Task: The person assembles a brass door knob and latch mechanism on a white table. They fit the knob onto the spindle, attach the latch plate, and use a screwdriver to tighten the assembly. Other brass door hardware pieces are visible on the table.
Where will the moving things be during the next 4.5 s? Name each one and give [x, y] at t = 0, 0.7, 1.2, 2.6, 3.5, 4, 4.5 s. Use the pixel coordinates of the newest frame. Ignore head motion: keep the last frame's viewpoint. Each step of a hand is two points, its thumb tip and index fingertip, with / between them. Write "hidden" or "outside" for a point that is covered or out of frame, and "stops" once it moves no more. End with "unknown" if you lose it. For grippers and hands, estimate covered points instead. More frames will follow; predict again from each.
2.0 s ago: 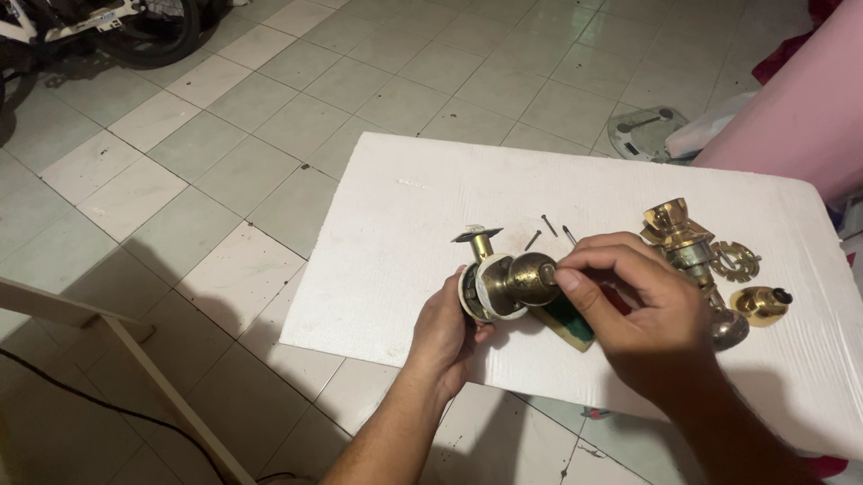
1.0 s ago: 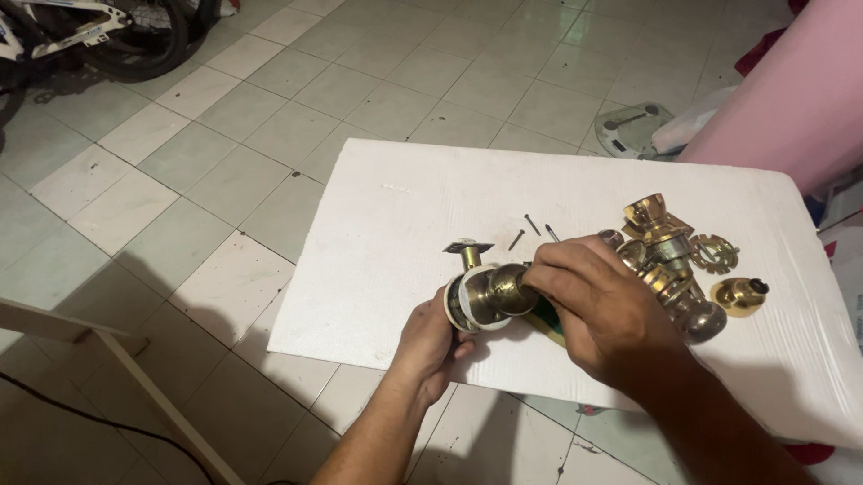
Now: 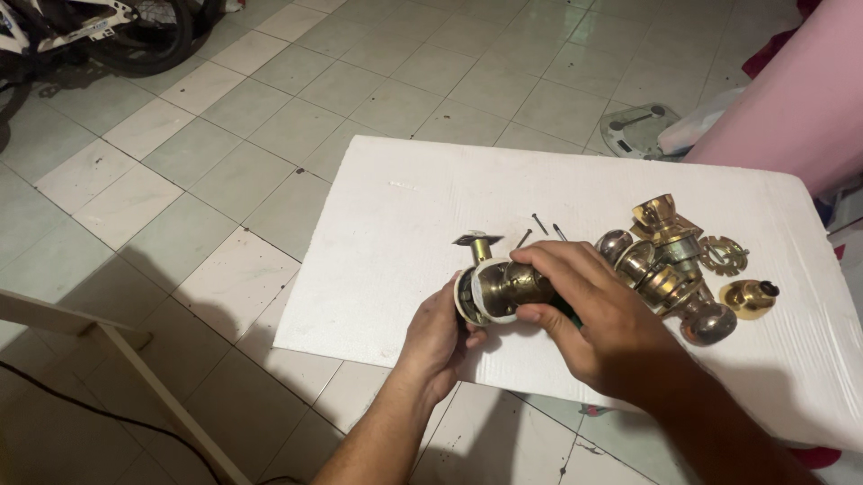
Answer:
brass door knob and latch assembly: [496, 290] [501, 277] [503, 276] [446, 244] [462, 250] [468, 250] [472, 251]
long metal screw: [523, 238] [523, 238] [523, 238] hidden [485, 258] [486, 258] [498, 257]
left hand: [456, 272]/[483, 295] [448, 262]/[469, 290] [449, 265]/[476, 291] [420, 257]/[448, 266] [434, 256]/[461, 267] [433, 257]/[464, 266] [433, 255]/[467, 271]
right hand: [520, 320]/[518, 254] [536, 300]/[528, 241] [537, 299]/[538, 235] [527, 233]/[530, 229] [501, 267]/[508, 249] [501, 268]/[504, 248] [500, 267]/[526, 233]

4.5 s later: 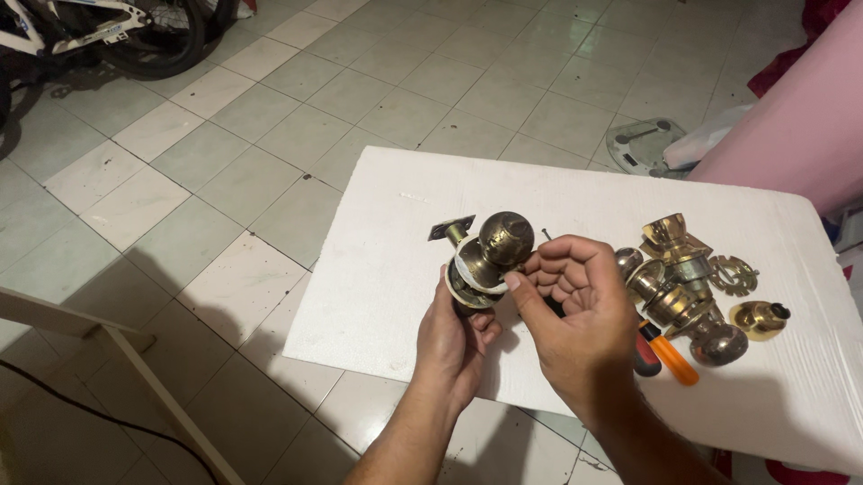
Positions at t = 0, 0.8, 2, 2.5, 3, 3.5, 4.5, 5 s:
right hand: [515, 282]/[541, 249] [506, 282]/[540, 234] [514, 283]/[546, 231] [513, 283]/[546, 228] [508, 287]/[542, 224] [512, 264]/[525, 214] [509, 284]/[510, 271] [506, 283]/[509, 267]

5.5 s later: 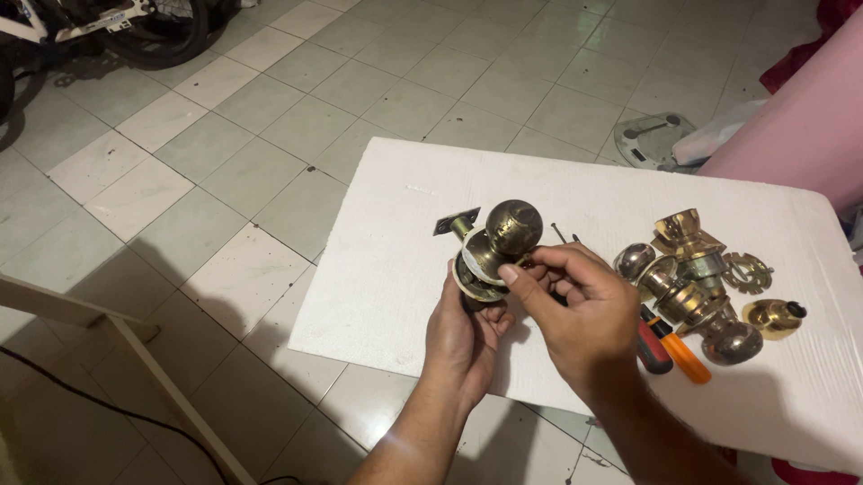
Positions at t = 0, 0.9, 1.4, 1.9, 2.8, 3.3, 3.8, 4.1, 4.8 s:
left hand: [451, 263]/[488, 267] [453, 261]/[491, 270] [456, 258]/[487, 266] [469, 265]/[494, 264] stops
right hand: [512, 275]/[517, 259] [516, 272]/[520, 266] [514, 277]/[523, 274] [520, 280]/[530, 273] [520, 281]/[533, 273] [522, 279]/[531, 277] [518, 279]/[528, 283] [520, 280]/[521, 271] [521, 279]/[522, 270]

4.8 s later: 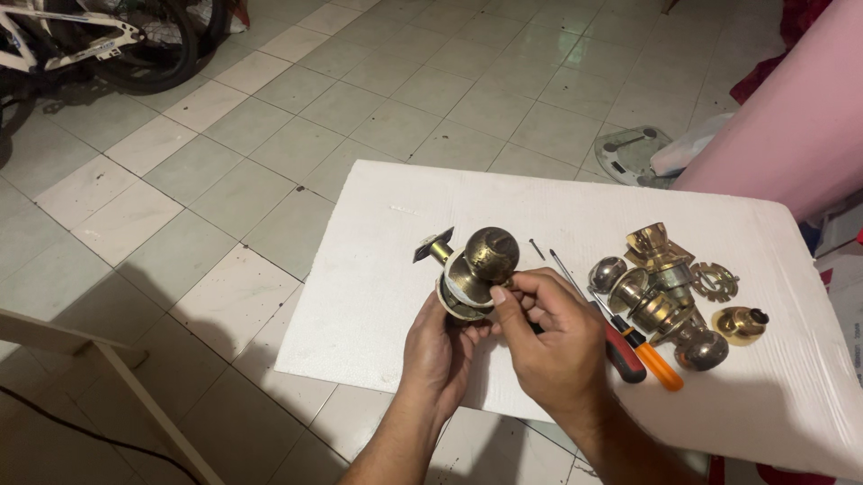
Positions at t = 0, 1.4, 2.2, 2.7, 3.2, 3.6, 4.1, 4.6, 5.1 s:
brass door knob and latch assembly: [473, 275] [472, 296] [489, 285] [463, 274] [466, 275] [474, 275] [479, 271] [479, 265] [483, 263]
long metal screw: [537, 248] [537, 248] [537, 248] [540, 256] [543, 265] [503, 276] [511, 272] [510, 269] [508, 265]
left hand: [446, 285]/[474, 283] [473, 312]/[495, 326] [460, 312]/[481, 292] [432, 293]/[461, 279] [438, 288]/[459, 273] [445, 289]/[464, 275] [443, 294]/[464, 276] [442, 285]/[461, 268] [445, 283]/[463, 266]
right hand: [497, 295]/[498, 287] [503, 322]/[493, 273] [499, 326]/[486, 278] [528, 241]/[537, 244] [550, 266]/[548, 237] [513, 291]/[518, 271] [504, 284]/[522, 262] [502, 284]/[523, 261] [502, 280]/[517, 266]

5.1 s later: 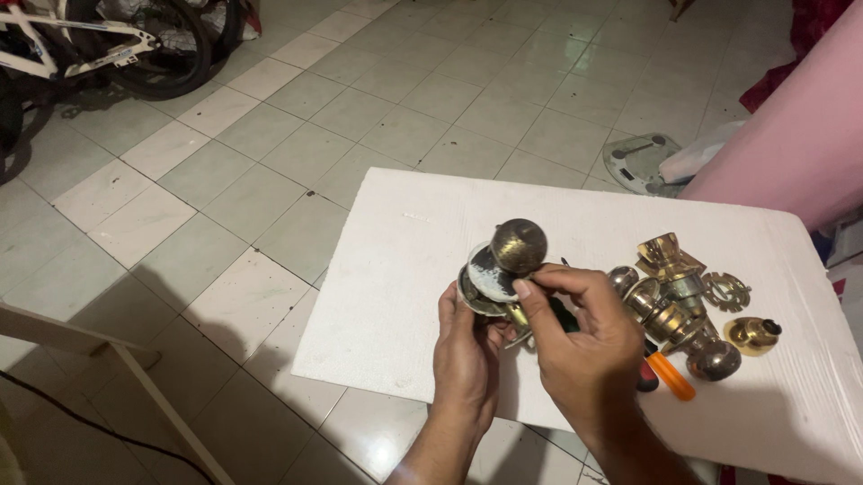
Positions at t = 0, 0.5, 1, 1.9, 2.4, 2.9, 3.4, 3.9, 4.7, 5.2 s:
brass door knob and latch assembly: [499, 272] [496, 272] [491, 273] [495, 271] [492, 270] [490, 266] [488, 270] [473, 269] [483, 268] [485, 270]

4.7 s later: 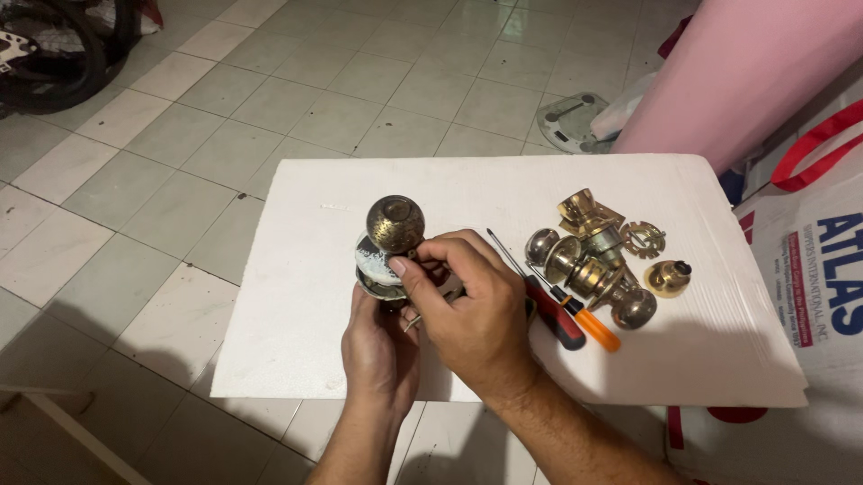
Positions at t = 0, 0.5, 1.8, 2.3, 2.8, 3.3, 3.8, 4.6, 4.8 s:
brass door knob and latch assembly: [390, 253] [392, 255] [410, 260] [423, 268] [424, 272] [485, 236] [521, 235] [510, 256] [499, 268]
green and yellow sponge: [527, 310] [527, 310] [527, 310] [527, 310] [527, 310] [527, 310] [498, 308] [458, 283] [447, 281]
left hand: [371, 284]/[389, 261] [371, 285]/[390, 262] [377, 286]/[394, 267] [398, 295]/[417, 272] [404, 299]/[403, 271] [451, 287]/[439, 247] [525, 348]/[460, 268] [451, 325]/[447, 262] [478, 293]/[469, 242]
right hand: [402, 267]/[422, 262] [403, 272]/[414, 258] [397, 312]/[429, 230] [413, 295]/[417, 257] [416, 298]/[426, 250] [480, 265]/[483, 230] [517, 265]/[524, 228] [506, 283]/[511, 246] [497, 293]/[501, 249]

